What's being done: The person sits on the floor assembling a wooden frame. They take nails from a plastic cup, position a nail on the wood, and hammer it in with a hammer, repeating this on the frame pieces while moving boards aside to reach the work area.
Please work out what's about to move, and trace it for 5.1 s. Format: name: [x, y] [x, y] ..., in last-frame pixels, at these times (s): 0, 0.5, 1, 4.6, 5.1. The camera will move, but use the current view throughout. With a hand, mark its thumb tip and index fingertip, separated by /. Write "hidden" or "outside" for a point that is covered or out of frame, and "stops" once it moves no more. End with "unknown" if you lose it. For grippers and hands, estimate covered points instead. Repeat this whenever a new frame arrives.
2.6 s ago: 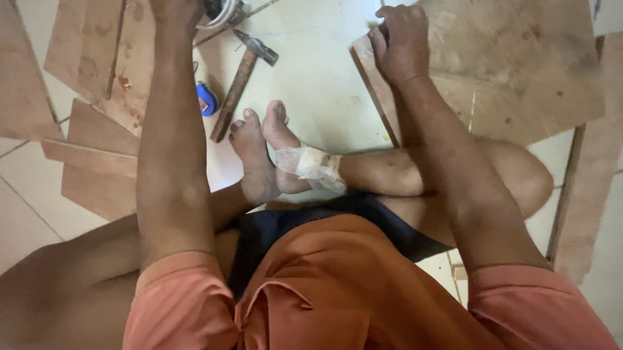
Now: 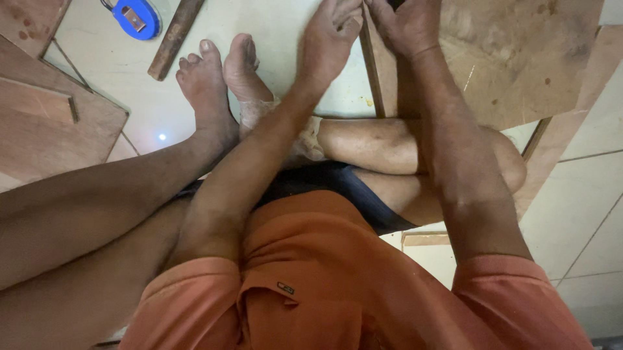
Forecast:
hammer with wooden handle: [179, 31] outside [307, 5] [291, 51] [322, 22]
left hand: [358, 15]/outside [196, 19]/outside [288, 50]/[267, 28] [306, 86]/[302, 51] [305, 64]/[296, 43]

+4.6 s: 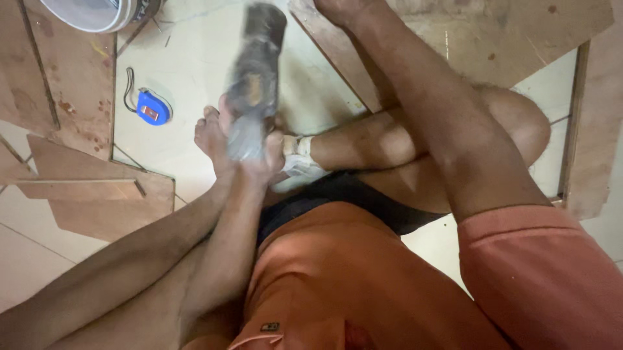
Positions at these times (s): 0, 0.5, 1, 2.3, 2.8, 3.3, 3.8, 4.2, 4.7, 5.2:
hammer with wooden handle: [253, 92] [278, 54] [284, 48] [231, 63] [249, 82] stops
left hand: [281, 115]/[269, 86] [279, 94]/[270, 78] [282, 91]/[273, 77] [237, 60]/[234, 68] [173, 7]/[174, 13] [187, 14]/[170, 2] [173, 18]/[178, 24] [179, 27]/[172, 28] [191, 17]/[190, 15] [304, 22]/[302, 15]

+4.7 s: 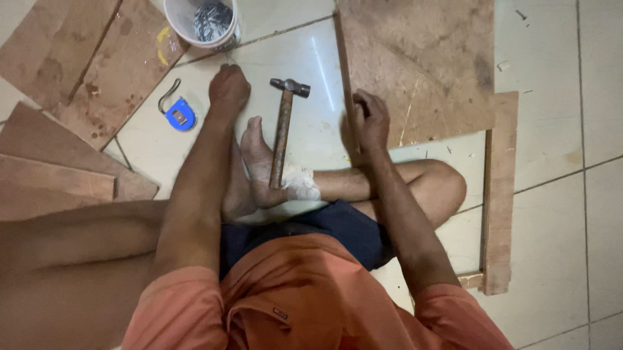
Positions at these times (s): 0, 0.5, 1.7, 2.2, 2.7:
left hand: [242, 73]/[239, 71] [331, 99]/[330, 95] [307, 103]/[307, 94] [308, 105]/[307, 95] [291, 136]/[283, 108]
right hand: [358, 106]/[357, 92] [339, 103]/[342, 92] unknown

